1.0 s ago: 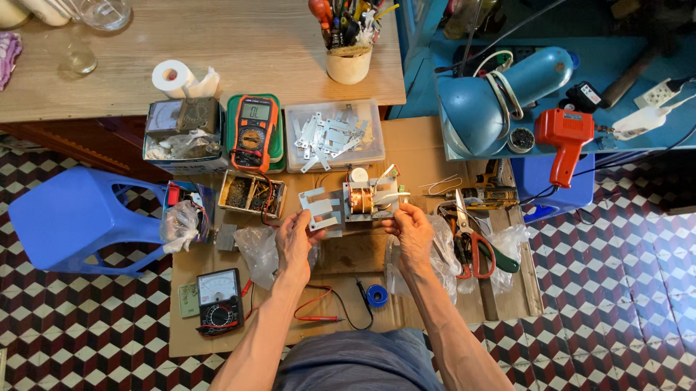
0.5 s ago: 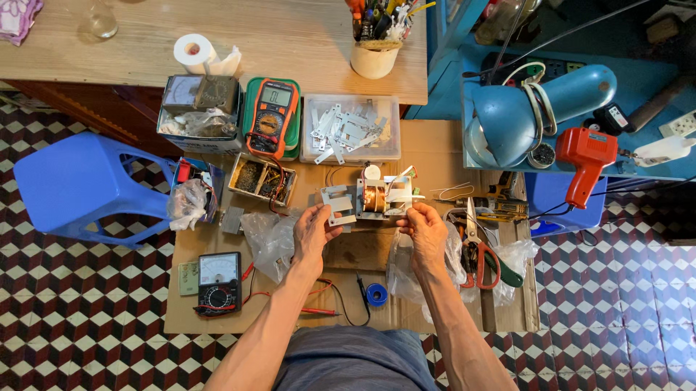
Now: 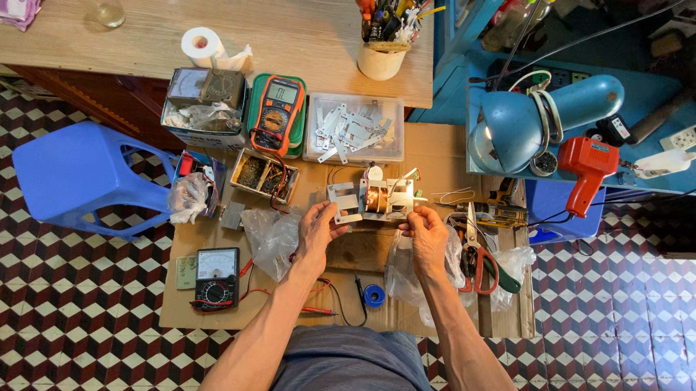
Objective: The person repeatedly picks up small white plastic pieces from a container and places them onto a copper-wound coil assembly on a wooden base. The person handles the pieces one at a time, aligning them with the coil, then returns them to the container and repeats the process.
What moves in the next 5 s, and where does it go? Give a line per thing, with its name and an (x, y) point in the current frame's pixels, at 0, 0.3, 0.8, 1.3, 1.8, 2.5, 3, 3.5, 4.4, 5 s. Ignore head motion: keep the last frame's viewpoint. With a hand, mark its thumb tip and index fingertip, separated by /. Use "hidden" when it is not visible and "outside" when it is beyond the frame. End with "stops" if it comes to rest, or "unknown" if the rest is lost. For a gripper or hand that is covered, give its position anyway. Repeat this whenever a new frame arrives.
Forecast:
E-shaped metal lamination plate: (344, 203) (344, 202) (342, 198) (342, 192) (346, 192) (340, 199) (354, 195) (358, 196) (361, 194) hidden
left hand: (332, 204)/(334, 203) (331, 205)/(332, 204) (330, 200)/(333, 201) (333, 194)/(342, 195) (332, 195)/(342, 195) (331, 198)/(338, 204) (344, 194)/(348, 195) (347, 192)/(348, 192) (354, 192)/(353, 188) (346, 210)/(343, 188)
right hand: (413, 213)/(412, 209) (412, 216)/(411, 211) (411, 216)/(409, 211) (408, 217)/(406, 211) (403, 217)/(399, 210) (388, 220)/(394, 205) (389, 221)/(398, 205) (389, 221)/(399, 205) (388, 221)/(398, 204) (405, 240)/(405, 222)

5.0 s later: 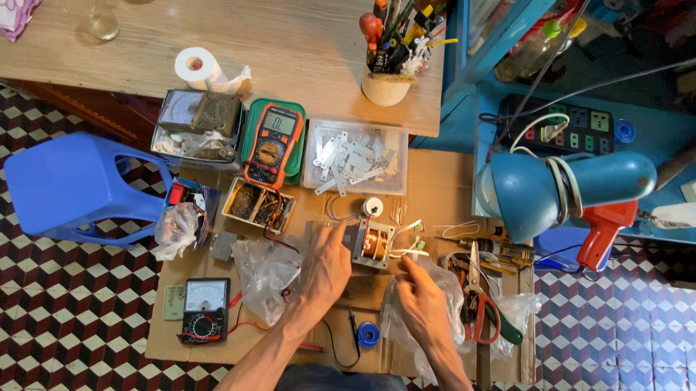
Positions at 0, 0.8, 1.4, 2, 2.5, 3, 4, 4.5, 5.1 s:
E-shaped metal lamination plate: hidden hidden hidden (345, 157) (298, 211) (303, 215) (332, 268) stops
left hand: (343, 248)/(341, 223) (345, 181)/(332, 175) (351, 170)/(336, 161) (349, 156)/(340, 157) (287, 208)/(280, 207) (288, 214)/(285, 214) (341, 210)/(334, 209) (346, 205)/(348, 185) (345, 210)/(346, 180)
right hand: (405, 282)/(406, 261) (387, 177)/(388, 172) (384, 179)/(384, 174) (385, 177)/(383, 173) (360, 176)/(364, 152) (354, 168)/(356, 158) (377, 174)/(385, 159) (362, 169)/(367, 154) (360, 161)/(367, 160)

